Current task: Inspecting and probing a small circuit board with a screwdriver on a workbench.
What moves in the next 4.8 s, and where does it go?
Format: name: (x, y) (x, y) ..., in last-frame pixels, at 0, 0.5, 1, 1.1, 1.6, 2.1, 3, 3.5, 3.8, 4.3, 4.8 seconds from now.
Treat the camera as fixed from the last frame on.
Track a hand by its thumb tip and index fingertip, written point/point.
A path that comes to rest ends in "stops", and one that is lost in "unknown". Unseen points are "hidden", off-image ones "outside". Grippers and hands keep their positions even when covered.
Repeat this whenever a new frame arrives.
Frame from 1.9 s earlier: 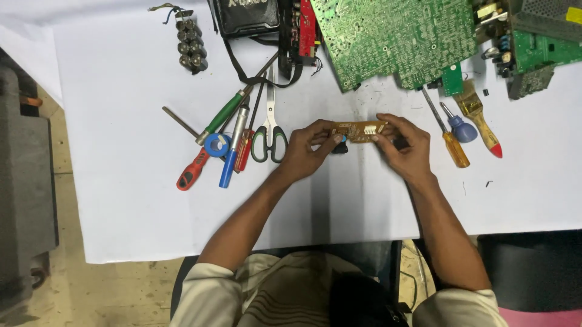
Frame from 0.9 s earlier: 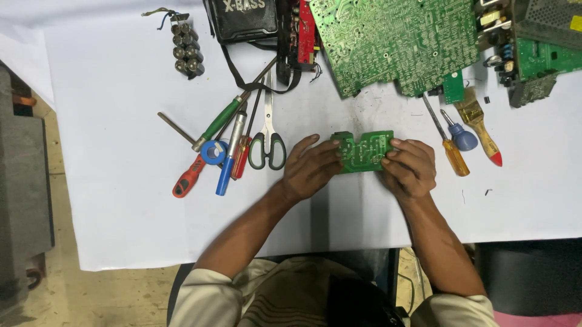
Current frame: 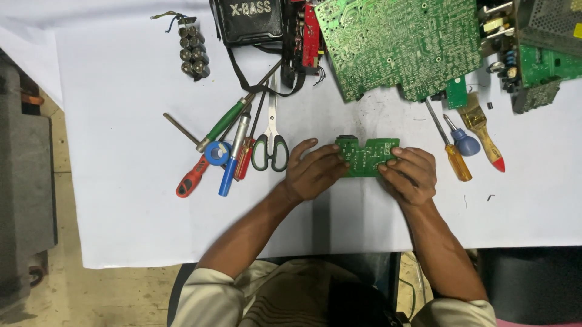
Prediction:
small green and brown circuit board: (366, 157) (367, 158) (367, 156) (366, 156) (363, 143) (365, 140) (359, 137) (357, 137) stops
left hand: (352, 160)/(348, 166) (352, 158)/(356, 159) (355, 156)/(356, 159) (354, 157)/(354, 159) (352, 162)/(341, 120) (338, 142)/(342, 135) (345, 144)/(336, 147) (340, 141)/(332, 144) (339, 144)/(335, 144) (336, 144)/(322, 142) (346, 156)/(335, 123)
right hand: (377, 160)/(379, 170) (378, 160)/(381, 171) (380, 153)/(379, 154) (376, 153)/(375, 155) (380, 141)/(393, 113) (395, 148)/(375, 126) (372, 133)/(372, 139) (377, 135)/(375, 121) (382, 133)/(381, 116) (375, 136)/(381, 120) (464, 143)/(476, 121)

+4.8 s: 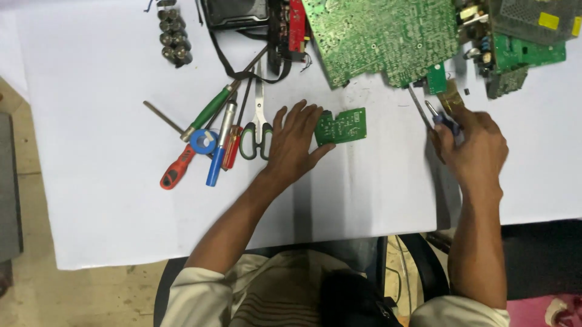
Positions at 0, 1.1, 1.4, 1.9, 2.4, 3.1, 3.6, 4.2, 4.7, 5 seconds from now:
stubby blue screwdriver: (445, 124) (419, 110) (390, 126) (401, 139) (387, 142) (371, 144) (380, 137) (388, 140) (377, 145) (377, 146)
left hand: (333, 143)/(321, 110) (331, 145)/(323, 108) (329, 141)/(322, 104) (329, 140)/(321, 103) (329, 140)/(322, 103) (339, 154)/(324, 106) (340, 140)/(326, 102) (355, 136)/(345, 113) (350, 141)/(344, 113) (351, 142)/(344, 111)
right hand: (443, 128)/(454, 107) (426, 115)/(429, 95) (383, 130)/(395, 114) (399, 142)/(406, 128) (379, 144)/(390, 133) (365, 151)/(372, 139) (376, 144)/(385, 131) (381, 143)/(393, 133) (376, 155)/(382, 140) (374, 156)/(384, 136)

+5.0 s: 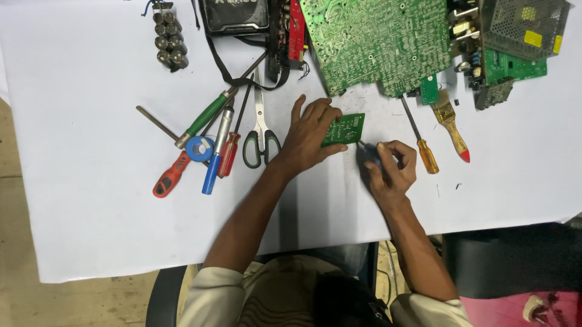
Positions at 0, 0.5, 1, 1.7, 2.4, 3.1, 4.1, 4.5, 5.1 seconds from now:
stubby blue screwdriver: (373, 153) (374, 153) (389, 123) (385, 124) (385, 123) (375, 118) (378, 117) (374, 126) (380, 116)
right hand: (370, 163)/(380, 144) (366, 160)/(386, 137) (383, 127)/(407, 105) (379, 126)/(401, 108) (378, 124)/(395, 109) (385, 126)/(390, 93) (376, 120)/(387, 102) (360, 125)/(376, 109) (379, 121)/(390, 100)

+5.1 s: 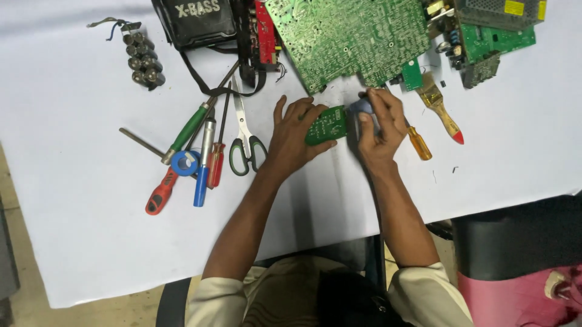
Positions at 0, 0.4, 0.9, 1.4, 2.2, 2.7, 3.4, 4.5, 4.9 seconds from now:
stubby blue screwdriver: (361, 108) (354, 113) (355, 110) (352, 111) (379, 128) (373, 128) (374, 129) (376, 128) (381, 127)
right hand: (361, 114)/(369, 91) (352, 116)/(360, 98) (366, 123)/(368, 89) (353, 117)/(361, 92) (380, 135)/(387, 115) (372, 132)/(379, 117) (370, 132)/(380, 118) (369, 129)/(384, 117) (374, 129)/(389, 117)

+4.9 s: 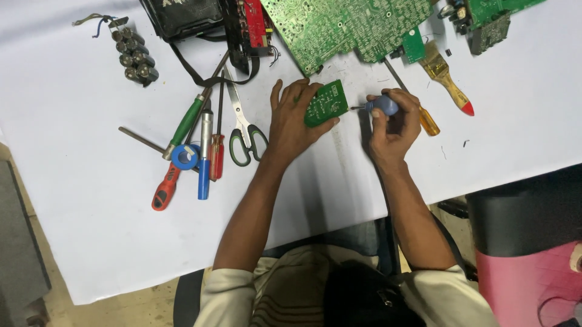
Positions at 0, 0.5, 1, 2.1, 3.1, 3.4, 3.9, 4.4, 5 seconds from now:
small green and brown circuit board: (326, 104) (325, 104) (325, 104) (317, 107) (328, 104) (330, 102) (329, 103) (326, 101) (311, 106)
stubby blue screwdriver: (382, 105) (379, 106) (379, 105) (348, 90) (304, 118) (310, 107) (313, 106) stops
left hand: (338, 121)/(321, 85) (337, 121)/(321, 85) (337, 121)/(321, 84) (321, 129)/(306, 70) (304, 122)/(304, 72) (309, 126)/(307, 70) (318, 119)/(315, 79) (304, 117)/(296, 95) (306, 122)/(295, 87)
right hand: (375, 108)/(390, 94) (373, 108)/(387, 96) (372, 106)/(388, 94) (343, 97)/(359, 77) (302, 126)/(296, 106) (307, 120)/(301, 89) (300, 113)/(290, 95) (295, 113)/(288, 95) (312, 115)/(306, 97)

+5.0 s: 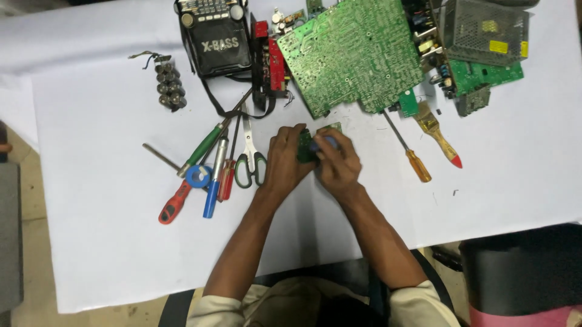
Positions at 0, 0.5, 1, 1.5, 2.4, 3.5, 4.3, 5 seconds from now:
stubby blue screwdriver: (323, 144) (341, 129) (338, 134) (323, 140) (321, 137) (320, 134) (320, 136) (325, 136)
left hand: (311, 157)/(304, 125) (316, 154)/(301, 116) (323, 159)/(308, 121) (318, 158)/(310, 124) stops
right hand: (318, 151)/(315, 135) (349, 132)/(351, 113) (343, 139)/(350, 122) (322, 147)/(330, 128) (317, 143)/(324, 126) (324, 145)/(327, 116) (318, 143)/(321, 122) (326, 145)/(331, 120)

